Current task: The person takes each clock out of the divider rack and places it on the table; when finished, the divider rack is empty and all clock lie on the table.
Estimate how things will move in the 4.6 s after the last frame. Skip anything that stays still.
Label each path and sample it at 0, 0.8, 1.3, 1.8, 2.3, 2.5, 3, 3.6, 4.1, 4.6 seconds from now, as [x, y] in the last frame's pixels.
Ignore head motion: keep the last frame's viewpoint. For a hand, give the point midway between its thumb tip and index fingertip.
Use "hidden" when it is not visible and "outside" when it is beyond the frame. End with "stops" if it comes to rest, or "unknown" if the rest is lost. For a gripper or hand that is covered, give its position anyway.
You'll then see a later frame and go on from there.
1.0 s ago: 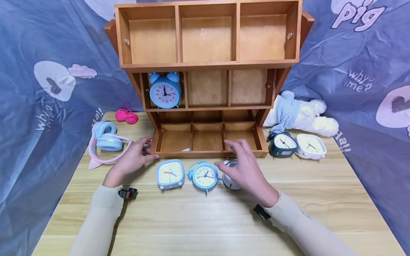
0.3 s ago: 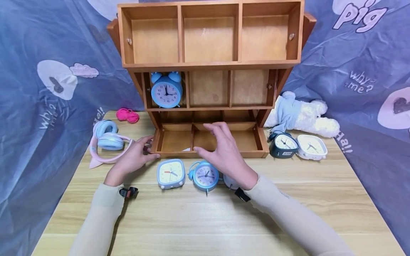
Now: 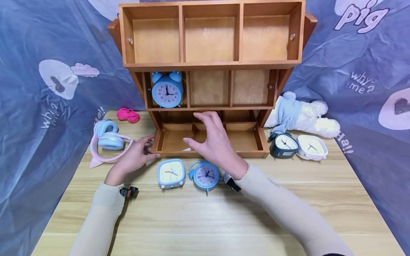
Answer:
right hand: [193, 127] [171, 99] [161, 90] [161, 88] [163, 86] [163, 86] [160, 87] [159, 88] [159, 91] [159, 95]

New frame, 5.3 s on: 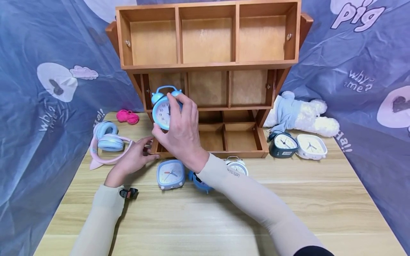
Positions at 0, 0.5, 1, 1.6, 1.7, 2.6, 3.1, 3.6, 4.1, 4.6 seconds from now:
blue twin-bell alarm clock: [169, 111] [176, 120] [190, 131] [209, 139] [211, 140] [240, 147] [259, 154] [270, 160] [269, 169] [262, 173]
right hand: [163, 109] [171, 118] [186, 128] [206, 137] [209, 138] [240, 146] [261, 152] [273, 159] [272, 167] [266, 172]

